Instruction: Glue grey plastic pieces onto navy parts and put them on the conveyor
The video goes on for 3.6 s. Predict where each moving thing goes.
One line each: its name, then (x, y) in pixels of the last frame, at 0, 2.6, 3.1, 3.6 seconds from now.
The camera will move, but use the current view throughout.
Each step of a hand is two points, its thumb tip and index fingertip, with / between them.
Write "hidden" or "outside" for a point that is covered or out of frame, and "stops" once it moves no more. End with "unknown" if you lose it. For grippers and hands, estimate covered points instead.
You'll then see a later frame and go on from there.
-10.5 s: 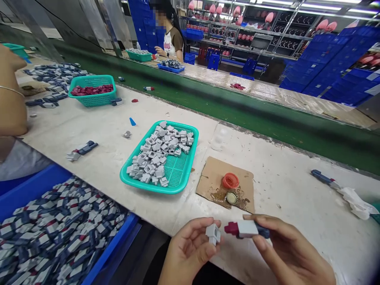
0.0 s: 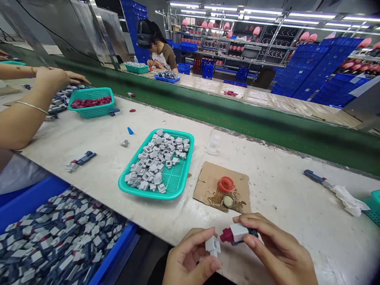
left hand: (220, 260)/(214, 232) (175, 155)/(175, 139) (179, 151)/(178, 158) (176, 147)/(176, 139)

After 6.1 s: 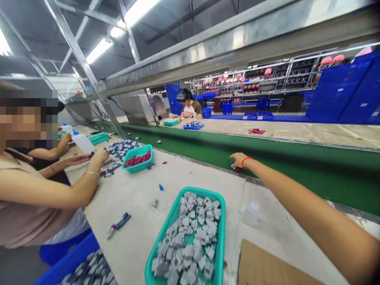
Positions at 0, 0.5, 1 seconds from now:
right hand: (226, 158)/(227, 157) outside outside

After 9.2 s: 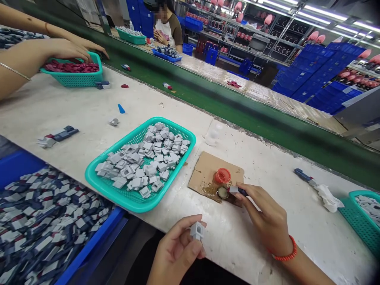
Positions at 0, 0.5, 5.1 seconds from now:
grey plastic piece: (197, 231) (208, 231) hidden
navy part with grey sleeve and red tip: (236, 191) (235, 223) hidden
left hand: (203, 236)/(200, 217) (215, 242)/(208, 221) (201, 248)/(196, 223)
right hand: (241, 196)/(236, 187) (241, 229)/(239, 214) (247, 202)/(244, 194)

